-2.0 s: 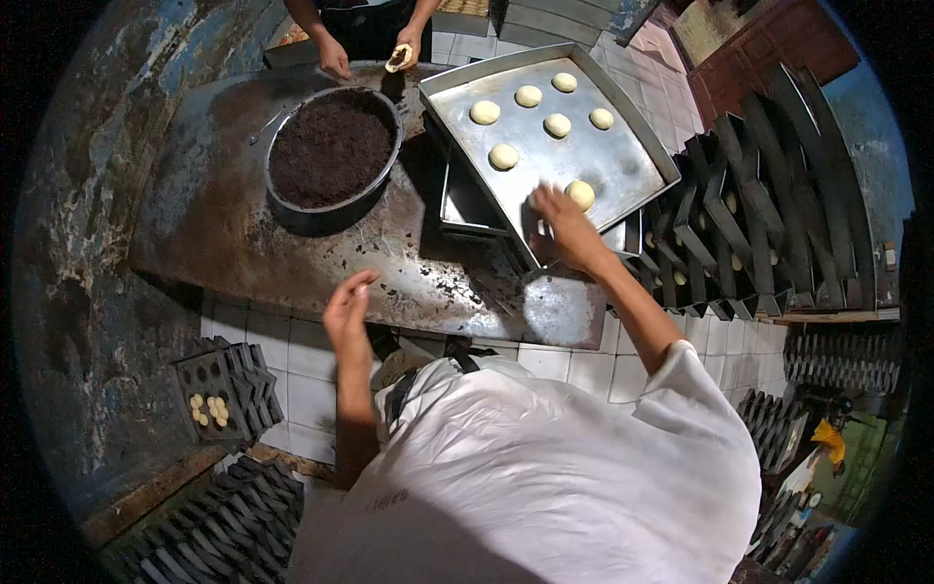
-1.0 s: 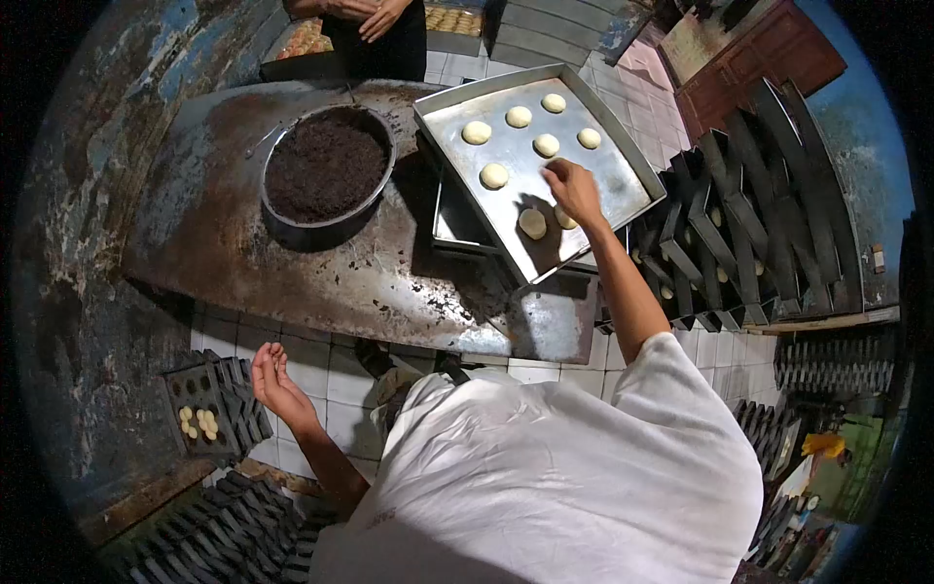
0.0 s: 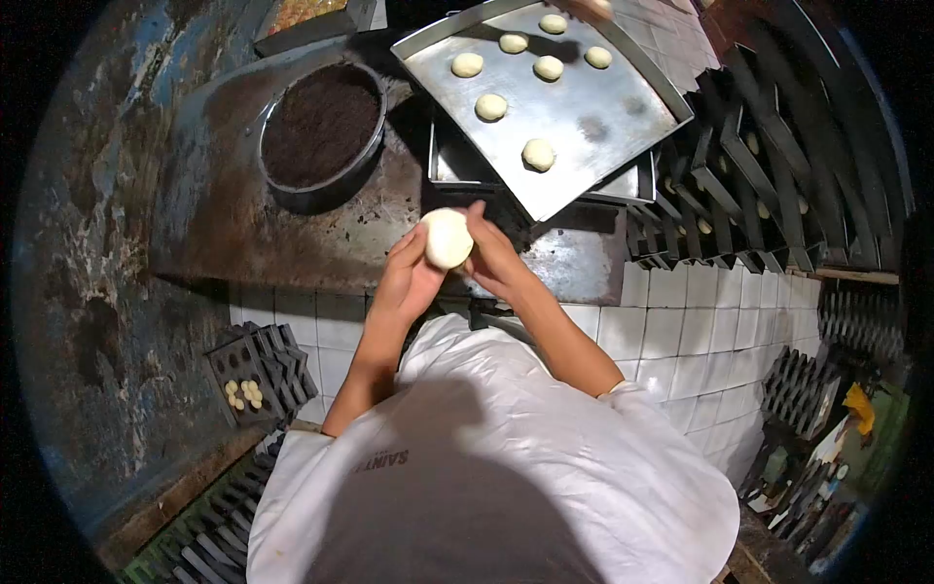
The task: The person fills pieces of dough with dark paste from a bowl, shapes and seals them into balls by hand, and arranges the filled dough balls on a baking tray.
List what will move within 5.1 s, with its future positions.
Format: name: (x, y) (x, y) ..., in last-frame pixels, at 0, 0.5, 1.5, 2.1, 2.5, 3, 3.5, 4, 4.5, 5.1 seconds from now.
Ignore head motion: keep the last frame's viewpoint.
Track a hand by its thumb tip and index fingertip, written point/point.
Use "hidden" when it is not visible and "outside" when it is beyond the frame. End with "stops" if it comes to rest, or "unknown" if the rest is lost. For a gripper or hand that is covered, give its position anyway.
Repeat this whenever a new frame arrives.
pale dough ball: (447, 238) (305, 257) (291, 201) (430, 241) (440, 253) (338, 244) (286, 247) (251, 263) (253, 256) (308, 246)
metal spoon: hidden hidden (335, 204) (467, 255) (482, 259) (505, 266) stops
left hand: (420, 227)/(440, 213) (279, 243)/(292, 238) (268, 193)/(280, 183) (376, 210)/(423, 211) (424, 268)/(430, 233) (321, 245)/(320, 224) (263, 259)/(272, 228) (214, 259)/(231, 246) (226, 246)/(240, 239) (295, 218)/(308, 225)
right hand: (474, 201)/(440, 217) (494, 260)/(499, 243) (307, 202)/(312, 198) (471, 230)/(470, 223) (452, 276)/(447, 227) (367, 275)/(346, 245) (290, 255)/(296, 241) (239, 265)/(248, 248) (246, 261)/(243, 240) (293, 260)/(295, 237)

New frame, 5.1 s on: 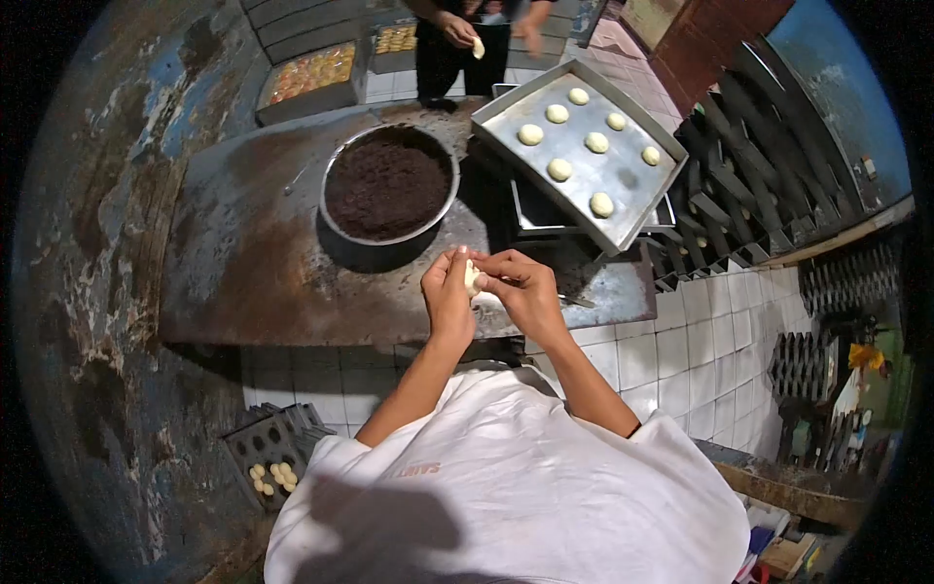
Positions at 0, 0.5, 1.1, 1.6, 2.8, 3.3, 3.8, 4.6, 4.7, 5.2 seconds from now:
square metal baking tray: (582, 152) (582, 152) (582, 152) (582, 152) (651, 167) (834, 120) (814, 101) (798, 129) stops
pale dough ball: (601, 204) (601, 204) (601, 204) (601, 204) (565, 155) (795, 52) hidden hidden hidden hidden
pale dough ball: (471, 276) (569, 215) (638, 173) (638, 173) (612, 213) (815, 116) hidden hidden hidden hidden
pale dough ball: hidden hidden hidden hidden hidden (643, 184) (643, 184) (641, 183) (641, 182) (674, 178)
left hand: (461, 249)/(473, 255) (614, 254)/(618, 251) (453, 300)/(456, 288) (431, 299)/(434, 287) (463, 155)/(465, 139) (778, 13)/outside (627, 162)/(622, 159) (556, 271)/(552, 267) (568, 271)/(564, 267) (649, 218)/(643, 218)
right hand: (481, 281)/(477, 262) (599, 268)/(581, 261) (630, 158)/(636, 161) (614, 150)/(624, 134) (725, 314)/(723, 278) (894, 279)/(886, 269) (865, 169)/(860, 168) (639, 187)/(643, 180) (641, 185)/(648, 178) (706, 348)/(714, 339)

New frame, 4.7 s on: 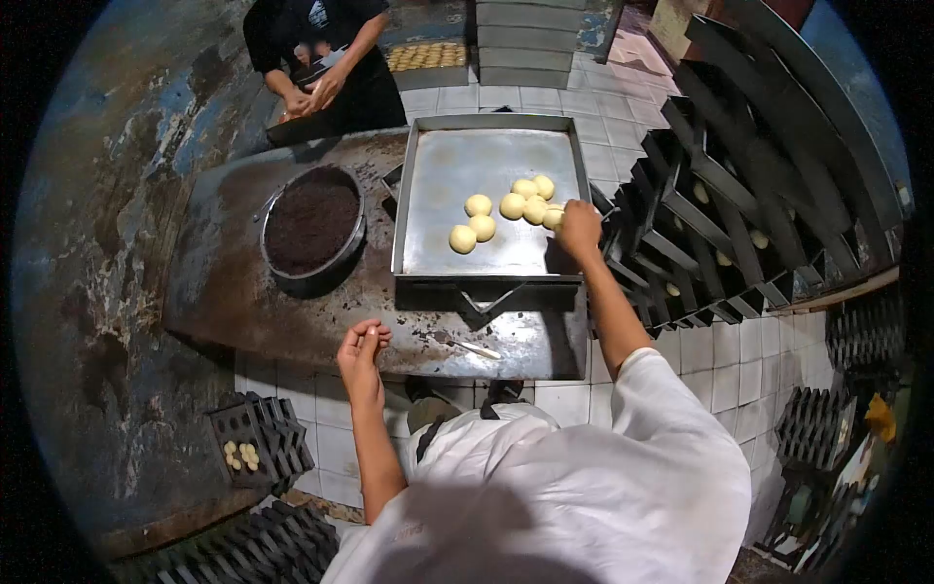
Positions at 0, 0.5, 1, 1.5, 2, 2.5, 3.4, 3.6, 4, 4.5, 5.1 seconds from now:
pale dough ball: (555, 218) (566, 215) (567, 265) (566, 322) (342, 349) (270, 322) (350, 295) (389, 310) (384, 307) (360, 311) (269, 320)
metal spoon: (467, 346) (467, 346) hidden hidden hidden hidden (448, 334) (432, 327) (458, 339) (467, 343) (478, 347)
left hand: (370, 327)/(375, 322) (511, 270)/(508, 268) (566, 224)/(565, 221) (556, 313)/(558, 312) (330, 337)/(339, 334) (252, 315)/(272, 312) (334, 280)/(349, 276) (367, 292)/(388, 288) (345, 284)/(385, 281) (355, 319)/(364, 289) (268, 299)/(278, 295)
right hand: (558, 221)/(570, 211) (654, 417)/(670, 406) (562, 520)/(562, 521) (612, 303)/(599, 289) (465, 342)/(467, 335) (298, 256)/(297, 252) (438, 338)/(445, 344) (430, 332)/(436, 339) (466, 336)/(469, 331) (380, 331)/(371, 279) (294, 334)/(292, 313)

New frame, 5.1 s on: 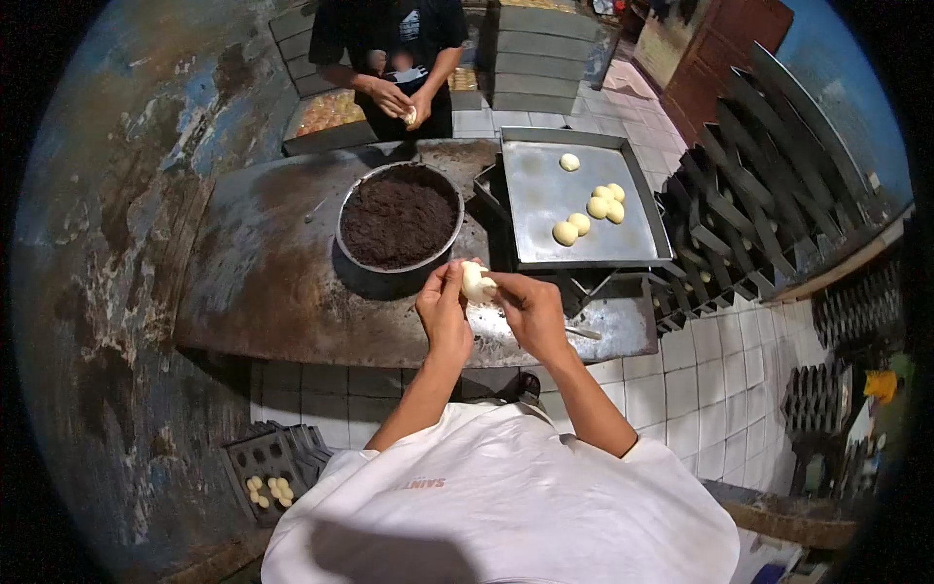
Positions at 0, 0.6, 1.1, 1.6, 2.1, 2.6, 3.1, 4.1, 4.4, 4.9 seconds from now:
pale dough ball: (476, 282) (453, 291) (459, 294) (510, 280) (590, 248) (631, 231) stops
pale dough ball: (565, 232) (565, 232) (565, 232) (565, 232) (565, 232) (565, 232) (565, 232) (535, 305) (477, 328) (375, 325)
left hand: (457, 264)/(464, 262) (436, 275)/(446, 271) (443, 281)/(457, 278) (511, 261)/(518, 260) (607, 252)/(616, 266) (529, 283)/(522, 276) (469, 346)/(466, 341) (527, 282)/(540, 281) (463, 301)/(471, 301) (343, 308)/(353, 306)
right hand: (495, 300)/(493, 277) (458, 298)/(457, 282) (464, 303)/(464, 283) (525, 273)/(528, 267) (607, 265)/(603, 252) (636, 248)/(637, 228) (623, 209)/(627, 190) (564, 273)/(550, 289) (576, 331)/(572, 320) (403, 251)/(405, 251)

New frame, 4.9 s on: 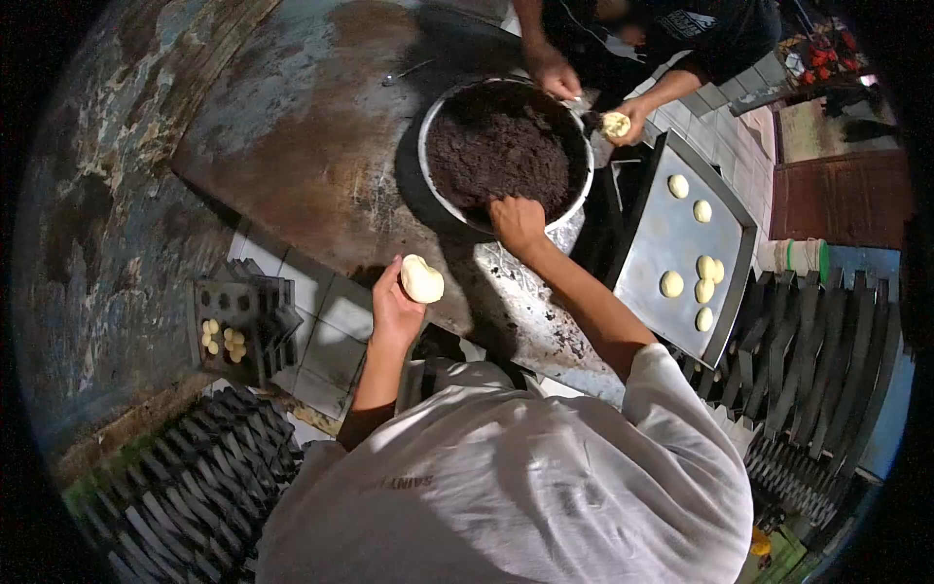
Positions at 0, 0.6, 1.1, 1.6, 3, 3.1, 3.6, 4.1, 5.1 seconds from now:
pale dough ball: (422, 279) (521, 277) (595, 347) (603, 362) (539, 350) (529, 339) (570, 348) (602, 318) (646, 274)
metal spoon: hidden (542, 289) (616, 369) hidden (604, 394) (604, 394) (604, 394) hidden hidden
left hand: (394, 257)/(408, 255) (513, 258)/(529, 260) (612, 341)/(629, 348) (623, 414)/(636, 382) (542, 408)/(564, 387) (525, 384)/(542, 368) (599, 393)/(610, 394) (656, 361)/(660, 358) (530, 378)/(531, 368)
right hand: (499, 211)/(499, 209) (542, 307)/(548, 304) (632, 364)/(623, 352) (637, 406)/(649, 384) (548, 429)/(559, 411) (534, 434)/(556, 412) (599, 402)/(604, 399) (646, 375)/(647, 348) (673, 284)/(676, 270)

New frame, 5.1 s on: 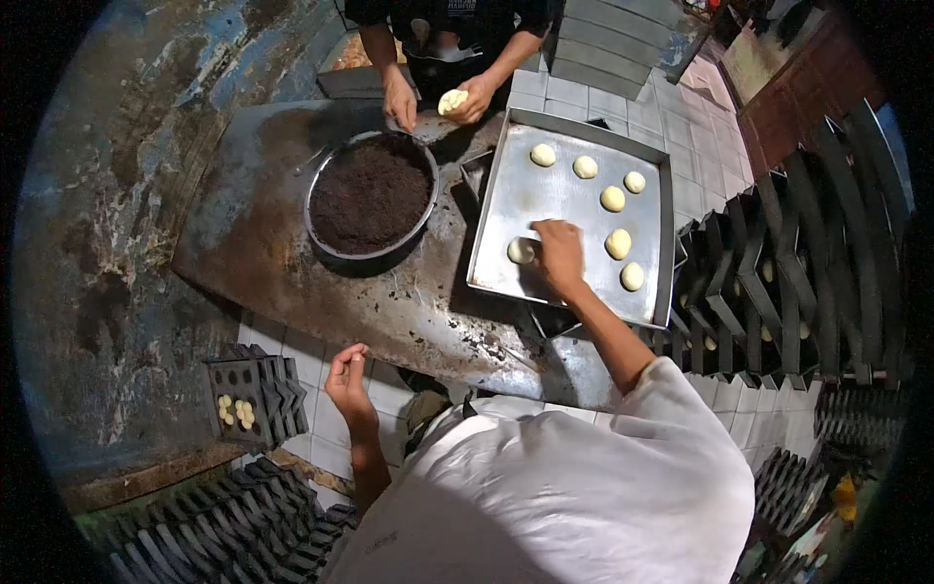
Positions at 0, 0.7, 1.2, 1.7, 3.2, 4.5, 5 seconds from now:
pale dough ball: hidden (517, 315) (387, 309) (302, 298) (454, 326) (362, 319) (372, 311)
left hand: (355, 355)/(360, 347) (532, 313)/(532, 307) (359, 310)/(370, 291) (259, 284)/(276, 279) (450, 359)/(450, 323) (282, 339)/(304, 325) (297, 322)/(311, 314)
right hand: (535, 244)/(534, 228) (551, 297)/(541, 304) (507, 355)/(508, 344) (358, 241)/(361, 236) (472, 362)/(466, 337) (308, 339)/(319, 327) (315, 333)/(325, 320)

